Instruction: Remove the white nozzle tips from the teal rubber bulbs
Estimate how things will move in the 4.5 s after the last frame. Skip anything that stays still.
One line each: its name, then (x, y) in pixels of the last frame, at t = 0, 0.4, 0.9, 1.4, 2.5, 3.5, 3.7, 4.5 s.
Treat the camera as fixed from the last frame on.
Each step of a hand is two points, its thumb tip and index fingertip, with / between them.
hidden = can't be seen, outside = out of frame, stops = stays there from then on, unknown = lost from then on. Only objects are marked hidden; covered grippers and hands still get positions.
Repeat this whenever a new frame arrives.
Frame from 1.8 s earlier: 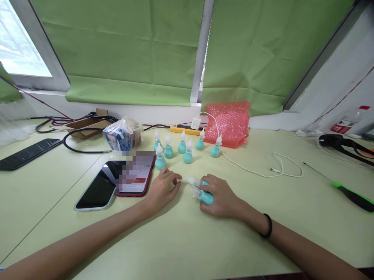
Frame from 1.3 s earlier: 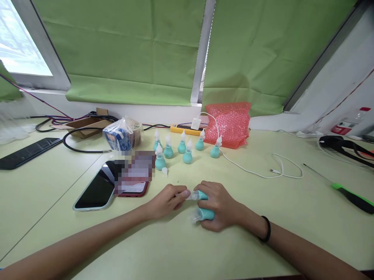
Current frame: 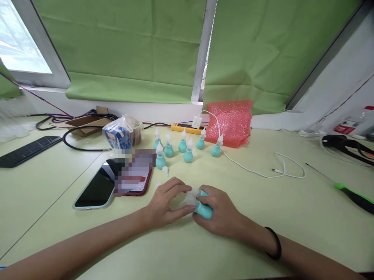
teal rubber bulb: (205, 211) (204, 220) (204, 211) (206, 192) (202, 240) (205, 184) (203, 188) (224, 162)
teal rubber bulb: (203, 194) (203, 199) (206, 195) (205, 175) (202, 219) (210, 172) (209, 172) (234, 156)
white nozzle tip: (188, 198) (158, 199) (157, 191) (157, 184) (157, 184) (157, 199) (158, 199) hidden
clear plastic collar: (192, 202) (189, 212) (189, 205) (188, 191) (184, 188) stops
clear plastic collar: hidden (193, 197) (198, 191) (205, 170) (193, 218) (175, 157) stops
left hand: (192, 209)/(193, 192) (199, 211)/(182, 220) (192, 192)/(182, 213) (188, 198)/(190, 188) (196, 207)/(181, 220) (172, 183)/(167, 182) (159, 201)/(163, 188) (177, 186)/(179, 181)
right hand: (196, 213)/(202, 214) (194, 219)/(195, 214) (192, 214)/(193, 210) (202, 187)/(197, 186) (199, 236)/(206, 235) (199, 185)/(199, 182) (198, 185)/(198, 184) (222, 155)/(226, 157)

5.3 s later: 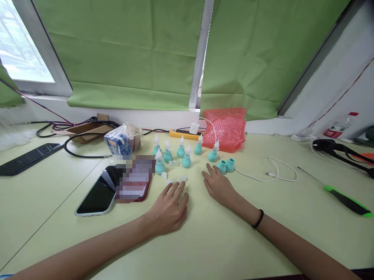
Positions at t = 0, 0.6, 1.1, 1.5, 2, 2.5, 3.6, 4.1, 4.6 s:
teal rubber bulb: (160, 168) (160, 168) (159, 163) (168, 158) (204, 205) (205, 198) (203, 212) stops
white nozzle tip: (158, 154) (158, 154) (160, 153) (163, 151) (181, 196) (186, 177) (189, 175) stops
clear plastic collar: hidden hidden hidden hidden (190, 197) (190, 192) hidden (188, 210) hidden
left hand: (184, 208)/(187, 198) (183, 205)/(189, 196) (165, 157)/(165, 151) (167, 153)/(170, 146) (185, 197)/(184, 193) (177, 188)/(184, 183) (187, 206)/(187, 211) (186, 209)/(189, 213) (184, 210)/(182, 212)
right hand: (207, 180)/(202, 175) (195, 190)/(193, 174) (189, 207)/(178, 197) (192, 199)/(186, 183) (194, 202)/(191, 195) (196, 196)/(192, 190) (198, 206)/(194, 211) stops

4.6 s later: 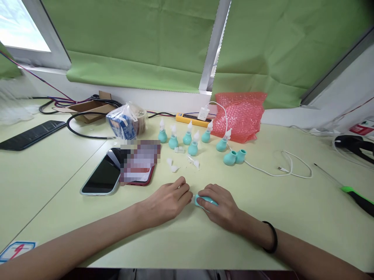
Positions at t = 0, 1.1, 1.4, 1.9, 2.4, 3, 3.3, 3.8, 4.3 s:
teal rubber bulb: (206, 201) (207, 203) (207, 203) (207, 202) (205, 215) (205, 222) (206, 225) (220, 199) (224, 166)
clear plastic collar: hidden (190, 202) (189, 199) (191, 198) (188, 212) (188, 214) (188, 214) (184, 194) (183, 173)
left hand: (189, 199)/(187, 200) (190, 194)/(191, 202) (185, 185)/(187, 189) (188, 191)/(190, 182) (197, 214)/(185, 221) (198, 215)/(184, 223) (197, 215)/(185, 223) (191, 194)/(184, 198) (178, 181)/(183, 179)
right hand: (203, 199)/(198, 203) (201, 202)/(198, 203) (199, 204)/(198, 201) (197, 207)/(198, 197) (193, 227)/(197, 216) (195, 236)/(198, 223) (195, 236)/(198, 223) (206, 200)/(210, 189) (221, 164)/(222, 158)

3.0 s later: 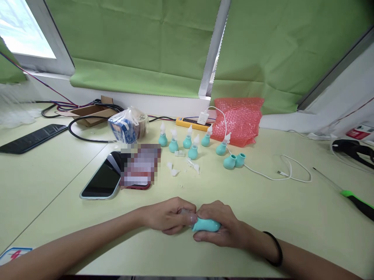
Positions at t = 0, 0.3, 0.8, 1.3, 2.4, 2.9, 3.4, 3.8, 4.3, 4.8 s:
teal rubber bulb: (207, 226) (208, 229) (223, 203) (225, 170) hidden hidden (220, 167) stops
teal rubber bulb: (193, 153) (193, 153) (193, 153) (193, 153) (193, 153) (188, 155) (186, 153) (207, 185) (209, 202) (213, 204)
teal rubber bulb: (187, 143) (187, 143) (187, 143) (187, 143) (187, 143) (186, 140) (182, 134) stops
white nozzle tip: (196, 140) (196, 140) (196, 140) (196, 140) (196, 140) (192, 148) (187, 159) (180, 170) (181, 201) (181, 191)
clear plastic collar: (189, 218) (189, 218) (185, 198) (184, 176) hidden hidden hidden hidden hidden hidden
clear plastic collar: hidden hidden hidden hidden hidden hidden hidden (190, 174) (190, 199) (192, 193)
left hand: (199, 219)/(185, 227) (198, 218)/(186, 227) (192, 198)/(185, 202) (179, 185)/(184, 183) (185, 198)/(190, 194) (183, 197)/(189, 196) (183, 196)/(189, 196) (179, 188)/(182, 182) (190, 205)/(181, 205) (188, 194)/(181, 188)
right hand: (196, 241)/(199, 227) (196, 241)/(199, 227) (207, 204)/(211, 193) (221, 168)/(222, 162) (191, 157)/(192, 146) (193, 152)/(196, 148) (183, 153)/(191, 152) (204, 192)/(204, 178) (208, 209)/(206, 196) (200, 200)/(207, 195)

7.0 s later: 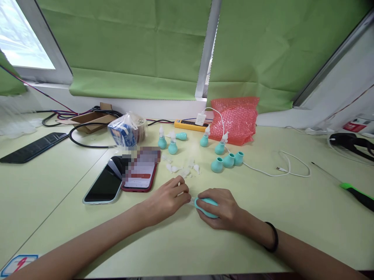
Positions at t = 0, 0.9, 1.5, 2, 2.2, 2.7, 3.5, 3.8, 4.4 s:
teal rubber bulb: (208, 208) (210, 206) (208, 203) (206, 213) (205, 216) (208, 218) (233, 170) stops
clear plastic collar: (192, 202) (194, 200) (190, 198) (186, 210) (187, 213) (191, 194) (196, 178) stops
left hand: (188, 198)/(189, 200) (191, 200)/(194, 203) (184, 184)/(185, 183) (195, 209)/(184, 216) (196, 206)/(182, 221) (184, 185)/(182, 183) (193, 214)/(200, 200) (192, 214)/(201, 203) (192, 215)/(200, 204)
right hand: (201, 207)/(198, 207) (202, 208)/(199, 205) (199, 204)/(199, 197) (192, 221)/(198, 213) (193, 229)/(200, 216) (199, 232)/(200, 218) (230, 166)/(232, 166) (230, 164)/(236, 166) (221, 142)/(220, 138)

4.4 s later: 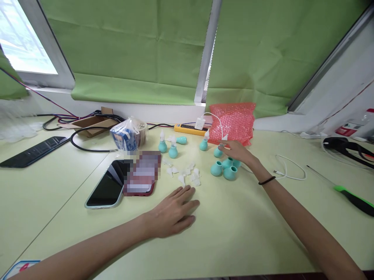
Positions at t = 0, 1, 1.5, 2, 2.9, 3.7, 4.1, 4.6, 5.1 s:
teal rubber bulb: (218, 152) (204, 207) (207, 211) (208, 209) (206, 207) (205, 209) (204, 209) (204, 211) (205, 207)
white nozzle tip: (224, 139) (189, 203) (185, 187) hidden hidden hidden hidden hidden hidden
left hand: (193, 218)/(200, 207) (195, 205)/(187, 212) (186, 186)/(184, 189) (190, 205)/(194, 191) (190, 205)/(195, 203) (193, 204)/(194, 199) (191, 207)/(187, 210) (189, 206)/(186, 210) (188, 198)/(188, 203)
right hand: (220, 147)/(218, 142) (201, 214)/(195, 217) (203, 218)/(193, 220) (207, 214)/(196, 207) (196, 208)/(194, 204) (196, 208)/(196, 205) (196, 209)/(195, 206) (196, 209)/(194, 206) (196, 207)/(196, 203)

